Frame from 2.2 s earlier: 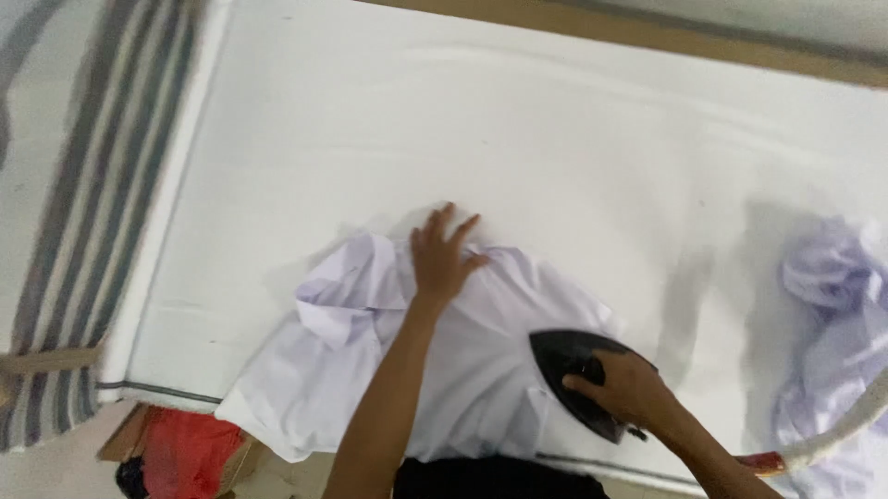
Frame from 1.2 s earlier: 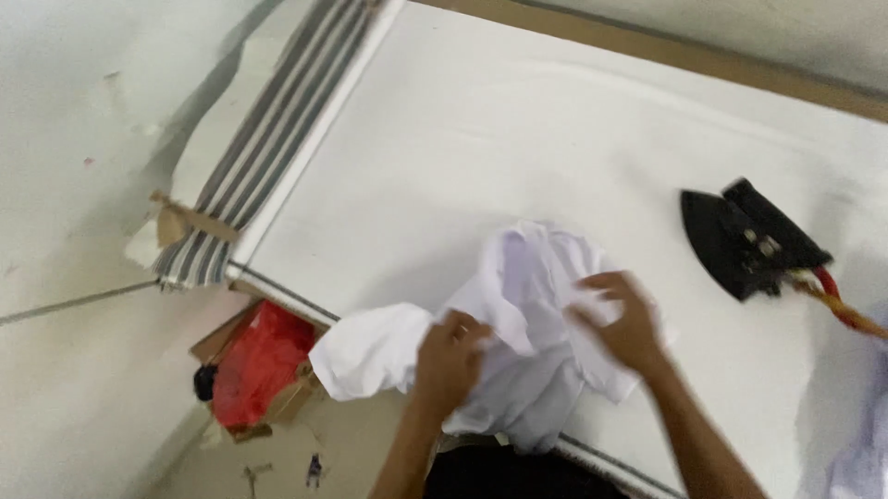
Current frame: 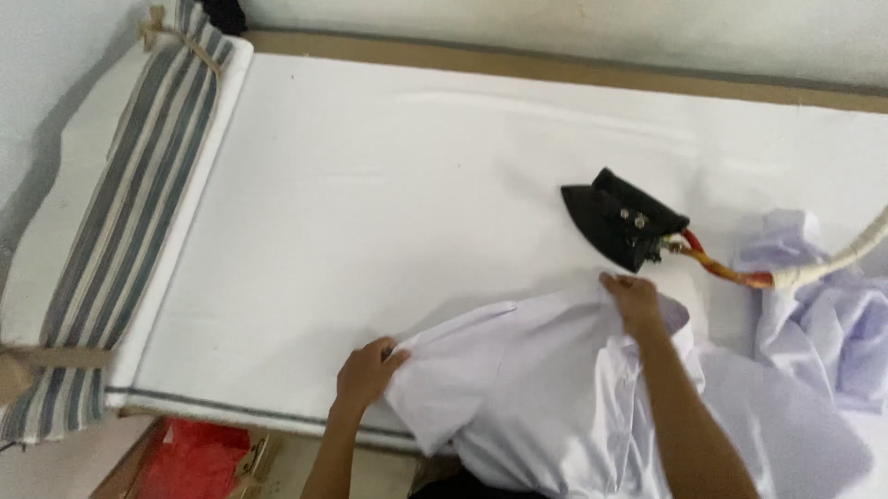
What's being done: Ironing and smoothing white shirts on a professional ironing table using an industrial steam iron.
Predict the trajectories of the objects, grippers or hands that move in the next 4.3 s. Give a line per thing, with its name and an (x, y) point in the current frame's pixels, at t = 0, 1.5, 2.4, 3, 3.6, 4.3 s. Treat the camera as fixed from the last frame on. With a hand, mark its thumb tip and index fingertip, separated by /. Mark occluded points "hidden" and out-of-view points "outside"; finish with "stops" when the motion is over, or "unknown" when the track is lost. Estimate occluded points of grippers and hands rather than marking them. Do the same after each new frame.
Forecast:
black steam iron: (622, 222) (592, 205) (440, 379) (421, 434) (391, 297) (497, 257)
white short-sleeved collared shirt: (583, 402) (556, 367) (555, 395) (523, 374) (560, 403) (549, 374)
left hand: (411, 350)/(397, 358) (396, 389)/(381, 394) (432, 440)/(408, 428) (363, 478)/(358, 477) (406, 400)/(400, 387) (459, 284)/(452, 291)
right hand: (606, 272)/(613, 279) (594, 199)/(612, 202) (415, 384)/(429, 355) (383, 470)/(411, 430) (376, 320)/(410, 303) (481, 233)/(505, 231)

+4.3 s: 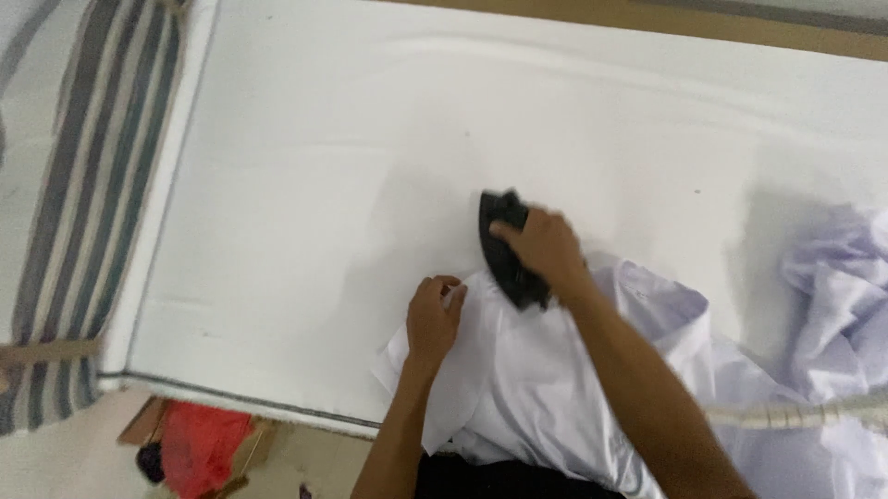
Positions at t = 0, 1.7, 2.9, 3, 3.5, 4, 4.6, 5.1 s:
black steam iron: (511, 249) (513, 166) stops
white short-sleeved collared shirt: (555, 388) (484, 409) (487, 355) (489, 351) (490, 363) (503, 335) (498, 346) (500, 342)
left hand: (463, 280)/(458, 284) (274, 286)/(274, 272) (309, 403)/(304, 402) (315, 407)/(303, 407) (455, 293)/(454, 276) (488, 228)/(480, 217) (476, 215)/(473, 217) (484, 253)/(474, 230)
right hand: (493, 225)/(523, 220) (714, 319)/(759, 340) (658, 481)/(661, 482) (666, 486)/(669, 489) (554, 285)/(554, 258) (556, 235)/(562, 221) (557, 233)/(560, 226) (540, 254)/(553, 240)

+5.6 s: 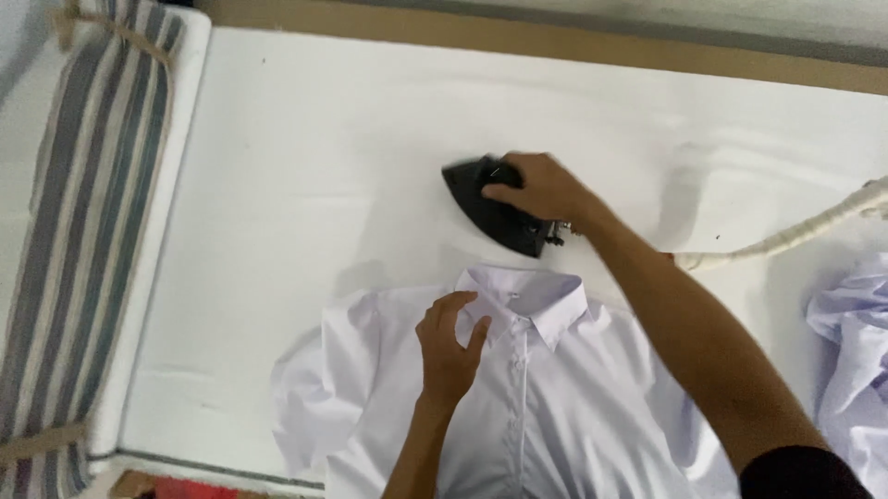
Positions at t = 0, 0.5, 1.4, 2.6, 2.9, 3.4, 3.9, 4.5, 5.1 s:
black steam iron: (501, 202) (552, 287) (553, 369) (687, 384) (766, 286) (781, 279) (781, 279) (781, 279) (768, 274)
white short-sleeved collared shirt: (513, 405) (513, 405) (504, 421) (511, 416) (525, 408) (518, 388) (491, 278) (504, 293) (515, 295)
left hand: (487, 317)/(475, 299) (504, 311)/(467, 273) (512, 317)/(510, 295) (434, 291)/(413, 270) (407, 301)/(393, 296) (377, 240)/(366, 235) (506, 233)/(504, 192) (658, 247)/(659, 231) (692, 437)/(669, 396)
right hand: (484, 195)/(502, 186) (524, 267)/(563, 268) (546, 378)/(575, 355) (685, 355)/(706, 380) (753, 259)/(788, 271) (658, 270)/(667, 269) (671, 374)/(680, 347) (651, 464)/(647, 455) (789, 260)/(821, 234)

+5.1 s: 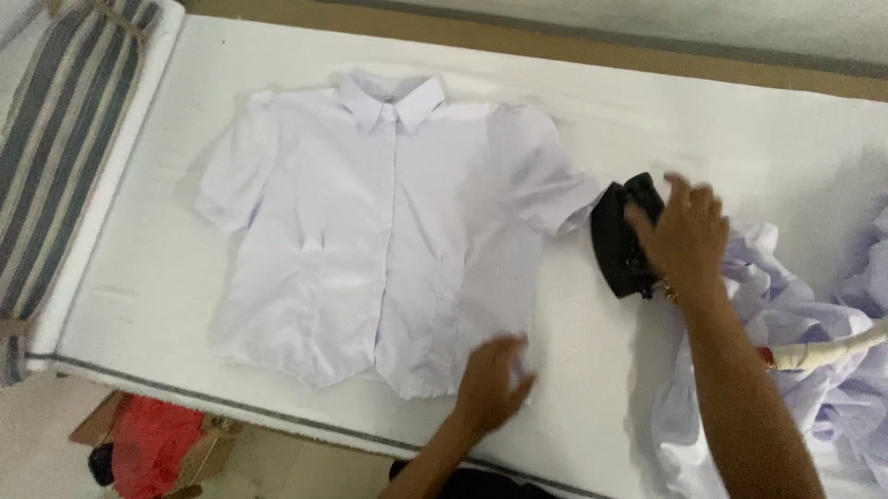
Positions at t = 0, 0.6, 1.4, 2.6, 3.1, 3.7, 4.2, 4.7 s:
black steam iron: (629, 238) (534, 311) (517, 402) (442, 403) (424, 420) (416, 369) (397, 391) (451, 316)
white short-sleeved collared shirt: (388, 236) (391, 247) (385, 250) (385, 248) (387, 252) (387, 241) (377, 239) (367, 247)
left hand: (533, 370)/(521, 335) (528, 407)/(532, 400) (416, 432)/(403, 388) (298, 316)/(295, 307) (382, 347)/(376, 348) (360, 350)/(361, 356) (317, 347)/(317, 359) (416, 416)/(423, 380)
right hand: (629, 218)/(659, 197) (507, 273)/(541, 283) (472, 424)/(503, 395) (402, 404)/(425, 384) (395, 397)/(427, 402) (383, 335)/(420, 347) (342, 385)/(379, 368) (424, 281)/(451, 296)

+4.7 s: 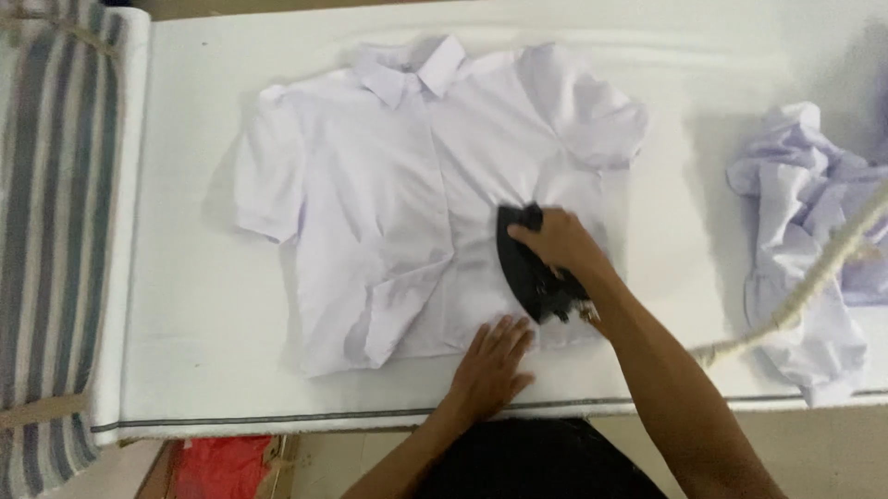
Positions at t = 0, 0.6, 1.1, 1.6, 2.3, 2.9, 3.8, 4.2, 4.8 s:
black steam iron: (534, 262) (519, 332) (491, 349) (527, 363) (438, 212) (420, 351) (348, 362) (334, 296) (297, 345)
white short-sleeved collared shirt: (444, 208) (444, 208) (438, 214) (444, 211) (446, 188) (418, 213) (429, 205) (399, 190) (407, 207)
left hand: (531, 364)/(530, 328) (416, 289)/(399, 271) (415, 305)/(414, 293) (456, 345)/(460, 327) (451, 342)/(455, 342) (313, 348)/(307, 358) (287, 181)/(249, 155) (278, 250)/(263, 245) (252, 362)/(264, 365)
right hand: (509, 230)/(536, 240) (492, 308)/(518, 310) (447, 351)/(481, 340) (512, 350)/(528, 343) (411, 197)/(445, 202) (383, 375)/(411, 340) (318, 397)/(333, 366) (310, 287)/(339, 271) (249, 344)/(281, 331)

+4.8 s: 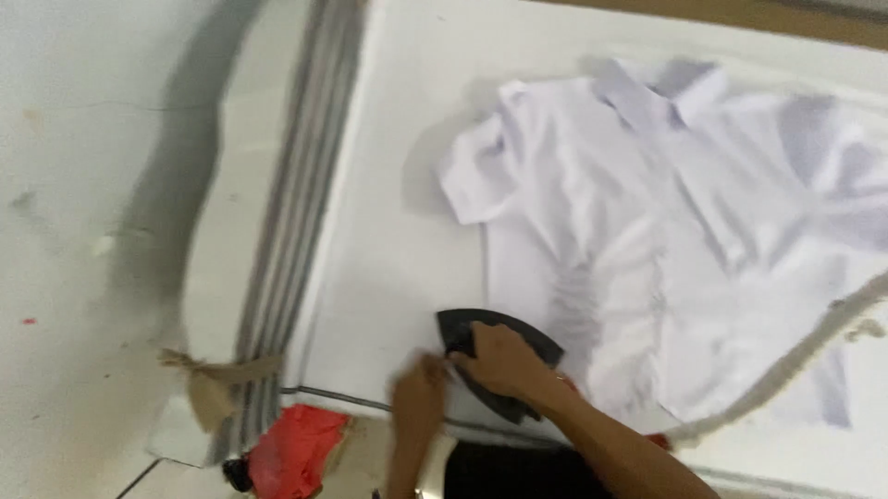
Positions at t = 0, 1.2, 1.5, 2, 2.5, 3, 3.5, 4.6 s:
black steam iron: (497, 360) (569, 335) (561, 385) (598, 385) (638, 412) (699, 324) (727, 418) outside
white short-sleeved collared shirt: (663, 249) (657, 247) (657, 247) (657, 247) (657, 247) (657, 247) (657, 247) (580, 415)
left hand: (440, 365)/(449, 370) (599, 235)/(600, 189) (600, 233)/(600, 187) (625, 248)/(622, 218) (664, 266)/(664, 225) (744, 447)/(747, 410) (595, 331)/(573, 318) (449, 455)/(433, 433)
right hand: (451, 349)/(474, 340) (557, 298)/(579, 293) (544, 359)/(572, 377) (617, 386)/(626, 372) (649, 406)/(662, 392) (732, 306)/(744, 297) (797, 415)/(783, 394) (732, 494)/(725, 470)

